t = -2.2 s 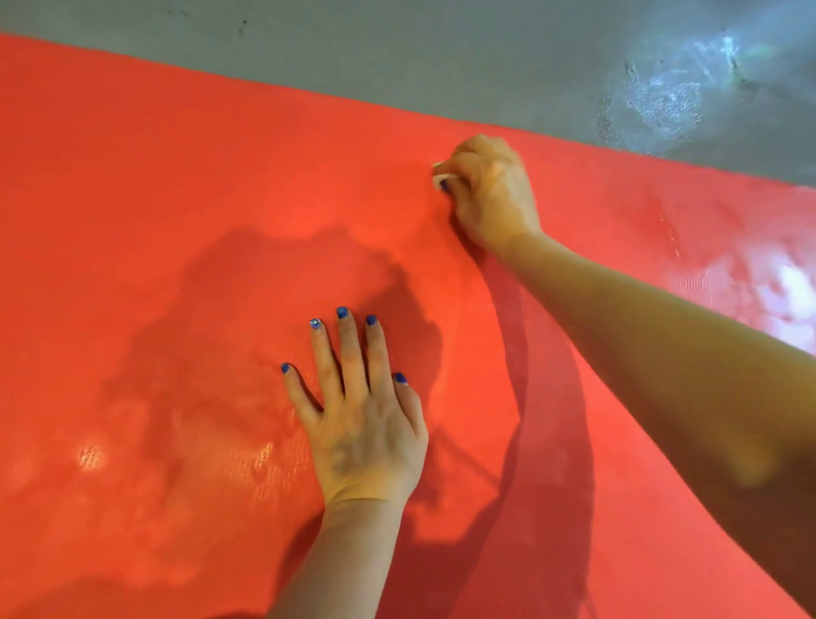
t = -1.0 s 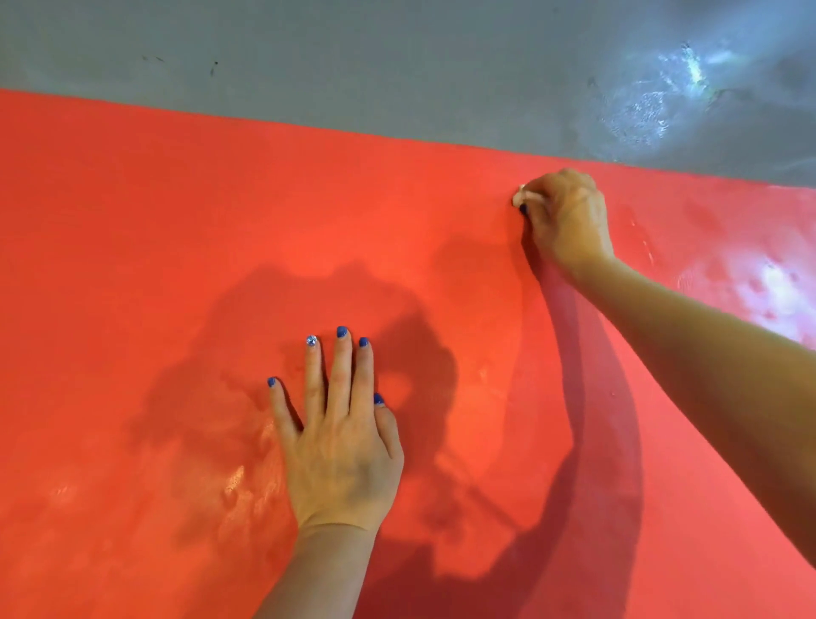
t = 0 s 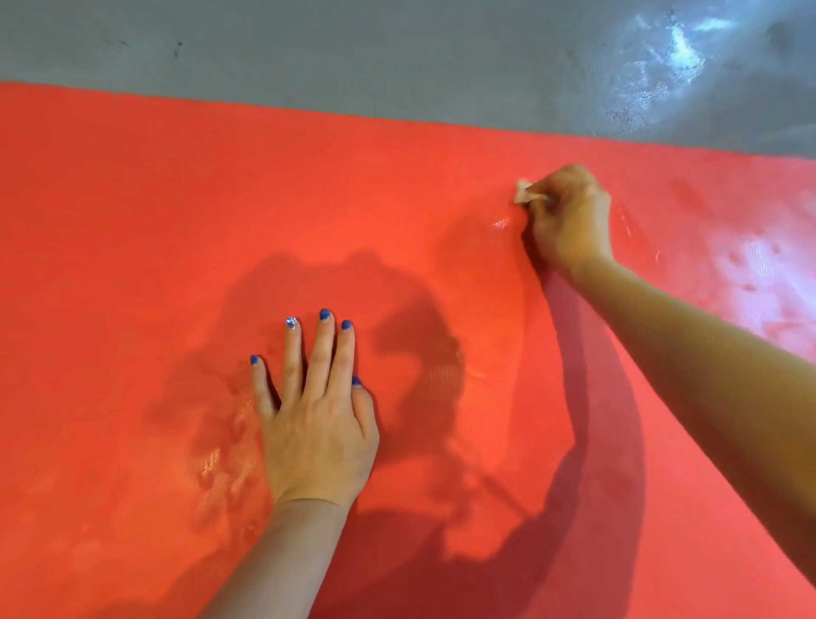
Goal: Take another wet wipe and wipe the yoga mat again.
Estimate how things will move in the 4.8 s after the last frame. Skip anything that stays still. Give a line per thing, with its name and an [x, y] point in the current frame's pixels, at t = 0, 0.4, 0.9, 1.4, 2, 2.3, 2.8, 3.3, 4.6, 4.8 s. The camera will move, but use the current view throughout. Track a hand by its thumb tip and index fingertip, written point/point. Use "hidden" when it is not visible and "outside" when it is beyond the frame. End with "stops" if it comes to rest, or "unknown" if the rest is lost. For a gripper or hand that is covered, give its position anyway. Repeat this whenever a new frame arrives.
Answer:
crumpled white wet wipe: [525, 194] [454, 239] [490, 267] [516, 294] [555, 295] [559, 301] [536, 309] [529, 349] [566, 392] [551, 395]
left hand: [348, 384]/[338, 327] [345, 383]/[337, 325] [345, 381]/[337, 323] [345, 381]/[337, 323] [401, 510]/[399, 443] [399, 524]/[397, 453] [401, 523]/[397, 452] [401, 525]/[396, 453] [384, 584]/[379, 506] [381, 586]/[380, 505]
right hand: [533, 202]/[527, 206] [468, 247]/[465, 255] [503, 276]/[503, 284] [523, 290]/[523, 309] [569, 296]/[564, 305] [562, 304]/[561, 309] [541, 308]/[534, 331] [537, 351]/[529, 373] [581, 415]/[564, 404] [560, 404]/[546, 420]

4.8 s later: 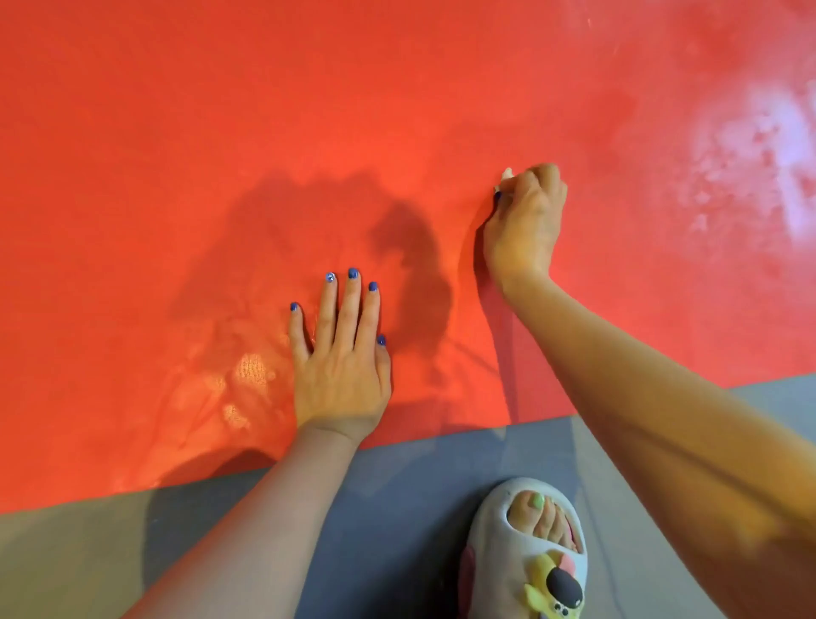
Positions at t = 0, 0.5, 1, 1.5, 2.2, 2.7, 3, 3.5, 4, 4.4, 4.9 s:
crumpled white wet wipe: [506, 177] [487, 204] [457, 253] [419, 314] [529, 312] [504, 336] [499, 356] [520, 373] [539, 390] [536, 387] [574, 368]
left hand: [372, 339]/[365, 283] [372, 337]/[364, 283] [372, 337]/[364, 283] [371, 338]/[363, 284] [371, 335]/[364, 282] [373, 334]/[366, 282] [374, 333]/[364, 281] [373, 333]/[364, 281] [372, 335]/[363, 283] [451, 341]/[441, 289] [449, 340]/[440, 289]
right hand: [513, 183]/[502, 203] [493, 204]/[486, 227] [466, 252]/[461, 272] [433, 313]/[427, 325] [552, 319]/[541, 315] [525, 336]/[512, 343] [512, 341]/[507, 357] [536, 366]/[527, 375] [562, 388]/[548, 392] [558, 386]/[548, 390] [583, 371]/[579, 377]

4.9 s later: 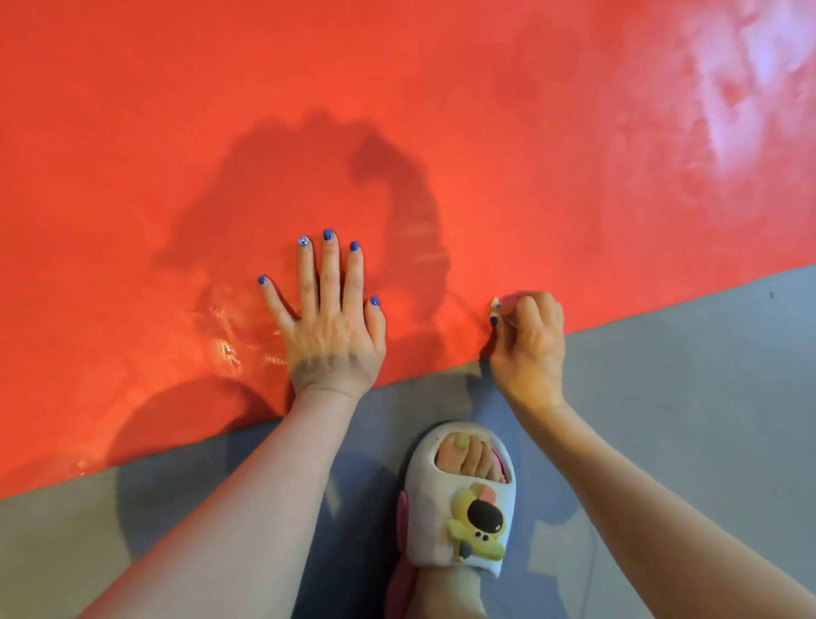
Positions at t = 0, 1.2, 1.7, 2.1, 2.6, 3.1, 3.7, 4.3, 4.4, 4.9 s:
crumpled white wet wipe: [496, 310] [530, 236] [561, 208] [574, 221] outside outside outside outside [800, 118] [520, 123]
left hand: [365, 297]/[348, 244] [363, 298]/[346, 245] [367, 299]/[349, 246] [358, 311]/[352, 250] [386, 431]/[376, 337] [534, 575]/[521, 458] [595, 432]/[572, 346] [447, 210]/[390, 160] [440, 217]/[377, 172] [440, 203]/[386, 177]
right hand: [505, 313]/[501, 319] [538, 241]/[539, 253] [565, 212]/[565, 219] [577, 224]/[576, 226] unknown

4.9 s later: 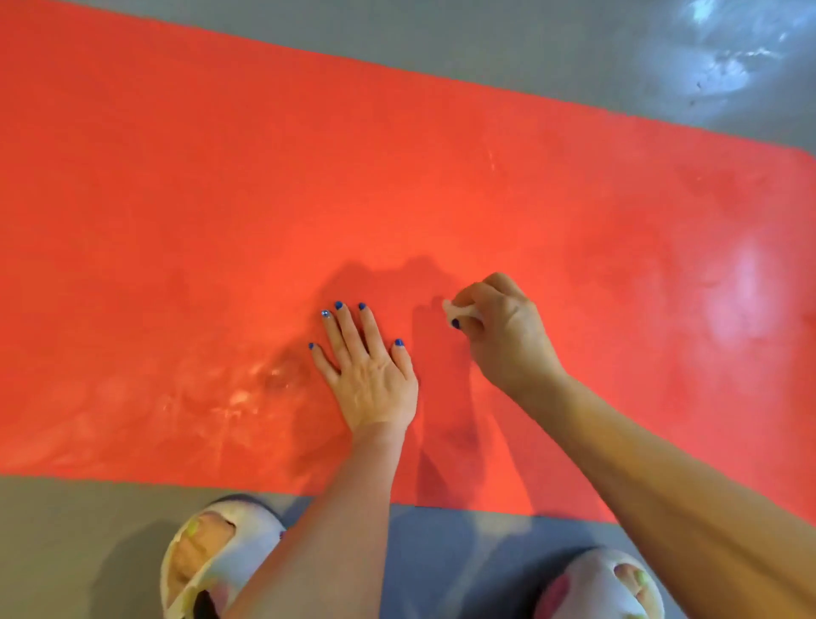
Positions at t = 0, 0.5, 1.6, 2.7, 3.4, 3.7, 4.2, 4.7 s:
crumpled white wet wipe: [456, 311] [467, 322] [502, 276] [447, 240] [501, 204] [528, 193] [521, 164] [521, 168]
left hand: [393, 345]/[359, 311] [390, 344]/[354, 308] [388, 347]/[353, 312] [407, 296]/[374, 267] [407, 296]/[374, 268] [408, 297]/[374, 267] [408, 295]/[374, 267] [436, 265]/[408, 244]
right hand: [468, 319]/[456, 313] [479, 326]/[474, 328] [509, 275]/[509, 283] [456, 240]/[454, 250] [502, 216]/[498, 217] [533, 199]/[527, 204] [534, 172]/[527, 173] [529, 170]/[525, 172]

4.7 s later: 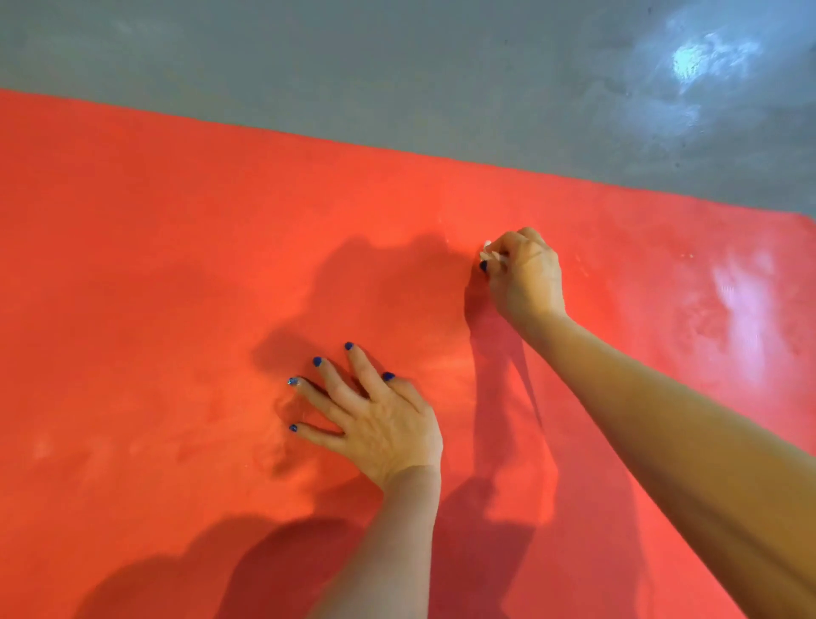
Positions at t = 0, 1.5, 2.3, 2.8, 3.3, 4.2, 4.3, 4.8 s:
crumpled white wet wipe: [487, 254] [481, 160] [550, 189] [565, 217] [572, 247] [483, 307] [506, 307] [503, 235]
left hand: [386, 380]/[353, 351] [388, 384]/[350, 350] [388, 385]/[351, 349] [386, 384]/[348, 349] [386, 382]/[346, 348] [396, 415]/[366, 368] stops
right hand: [496, 258]/[492, 259] [497, 168]/[491, 161] [560, 191]/[552, 195] [575, 225]/[570, 229] [582, 257]/[575, 263] [490, 308]/[485, 323] [520, 299]/[521, 316] [561, 269]/[565, 241]

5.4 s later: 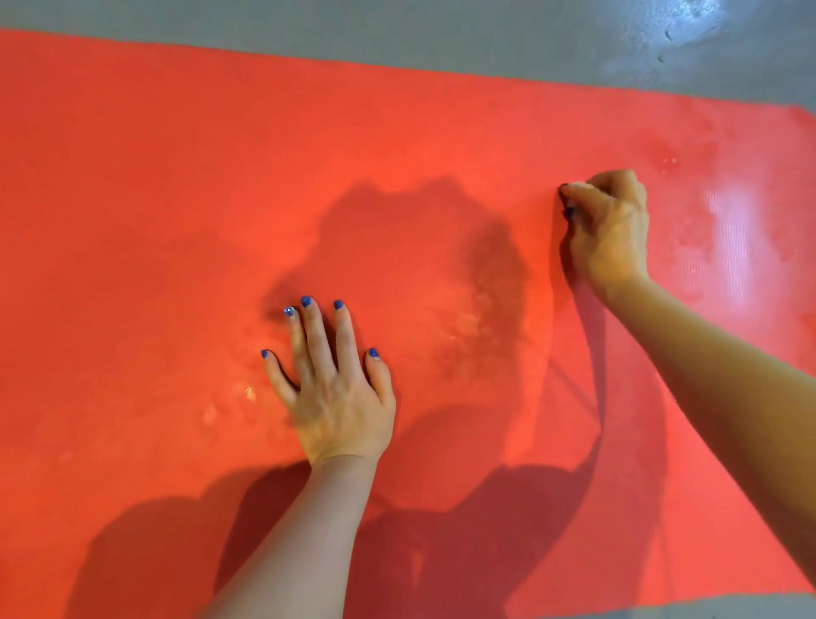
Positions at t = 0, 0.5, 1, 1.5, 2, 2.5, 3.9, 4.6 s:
crumpled white wet wipe: [506, 200] [541, 241] [485, 293] [548, 314] [546, 313] [514, 328] [438, 379] [484, 399]
left hand: [363, 353]/[330, 307] [361, 353]/[327, 306] [363, 354]/[329, 306] [364, 351]/[328, 305] [363, 452]/[347, 395] [367, 456]/[351, 399] [364, 455]/[350, 400] [362, 450]/[349, 398]
right hand: [583, 213]/[563, 197] [555, 258]/[541, 249] [498, 313]/[481, 300] [560, 323]/[550, 308] [558, 318]/[550, 312] [524, 342]/[513, 325] [457, 398]/[439, 389] [507, 408]/[489, 399]

